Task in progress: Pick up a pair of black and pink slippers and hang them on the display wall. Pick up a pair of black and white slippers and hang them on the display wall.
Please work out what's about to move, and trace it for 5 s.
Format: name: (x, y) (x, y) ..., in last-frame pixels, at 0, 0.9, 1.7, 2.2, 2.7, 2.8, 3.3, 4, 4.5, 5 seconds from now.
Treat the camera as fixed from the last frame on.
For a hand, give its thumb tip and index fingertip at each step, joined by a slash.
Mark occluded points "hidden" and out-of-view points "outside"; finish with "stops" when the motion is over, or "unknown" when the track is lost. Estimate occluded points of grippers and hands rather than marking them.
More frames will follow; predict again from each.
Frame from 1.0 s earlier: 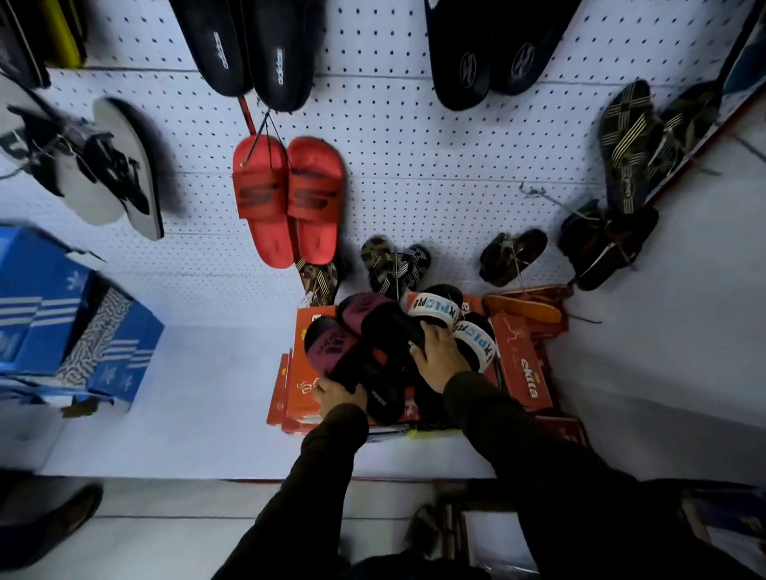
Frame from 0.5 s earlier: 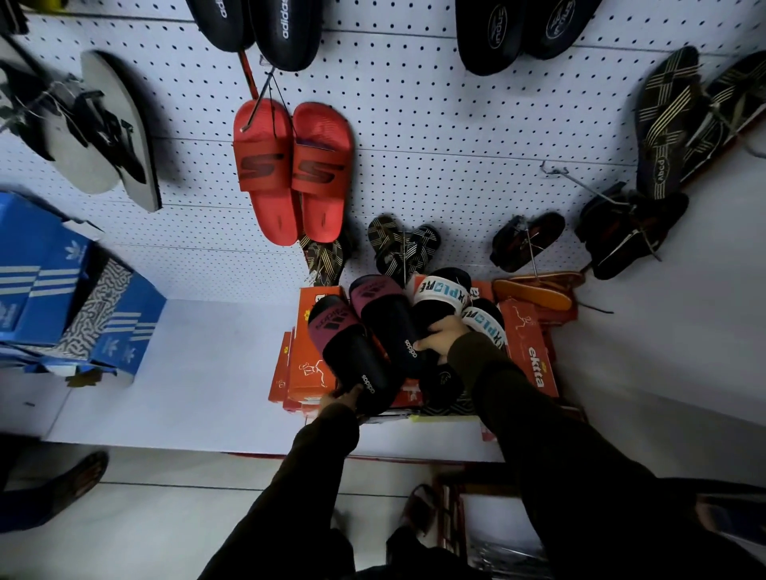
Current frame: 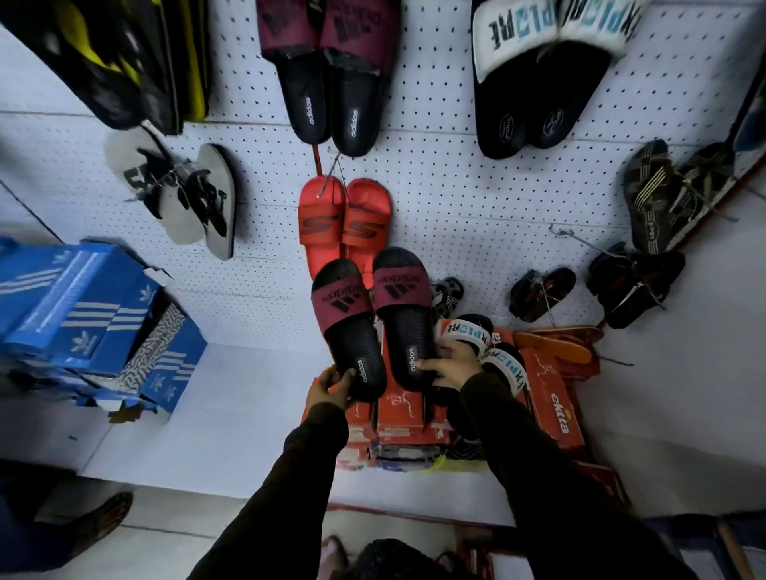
black and pink Adidas slippers pair: (376, 321) (307, 21) (313, 77) (317, 97) stops
black and white Explore slippers pair: (485, 368) (485, 368) (485, 368) (485, 368) (479, 364) (479, 366) (485, 325) (567, 130) (627, 15) (593, 60)
left hand: (354, 374)/(344, 370) (253, 112)/(244, 104) (274, 163)/(266, 164) (392, 316)/(390, 311) (443, 380)/(428, 373) (441, 386)/(430, 383) (440, 371)/(430, 365) (476, 223)/(454, 208) (519, 130)/(497, 119) (510, 137)/(478, 118)
right hand: (416, 368)/(424, 349) (366, 126)/(389, 96) (367, 174)/(380, 160) (453, 316)/(459, 309) (475, 421)/(480, 419) (475, 423)/(482, 419) (496, 383)/(507, 368) (572, 230)/(597, 202) (626, 138)/(648, 107) (631, 118)/(671, 87)

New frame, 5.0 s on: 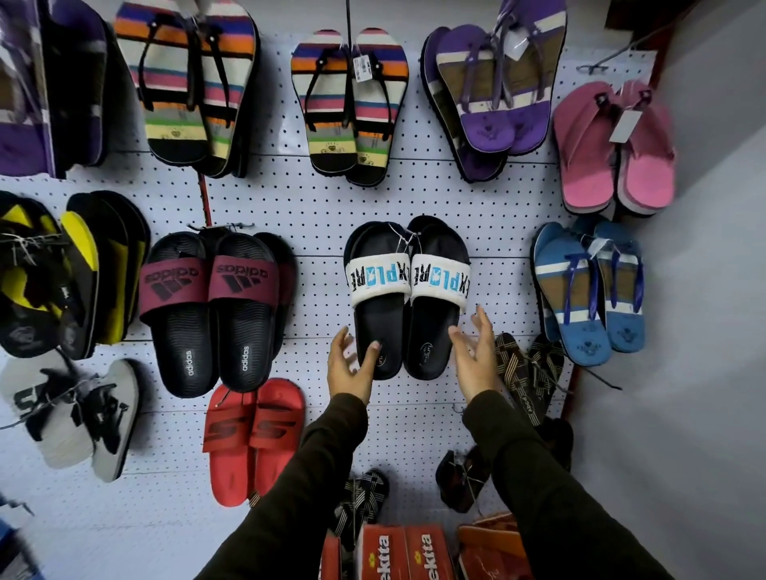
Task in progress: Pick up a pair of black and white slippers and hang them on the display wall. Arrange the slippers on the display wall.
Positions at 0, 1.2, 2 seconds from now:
black and pink Adidas slippers pair: (212, 312) (208, 302) (219, 296)
black and white Explore slippers pair: (408, 299) (396, 288) (380, 285)
left hand: (372, 346)/(350, 331) (290, 306)/(285, 273) (203, 323)/(194, 287)
right hand: (452, 329)/(474, 308) (342, 306)/(348, 282) (229, 315)/(245, 280)

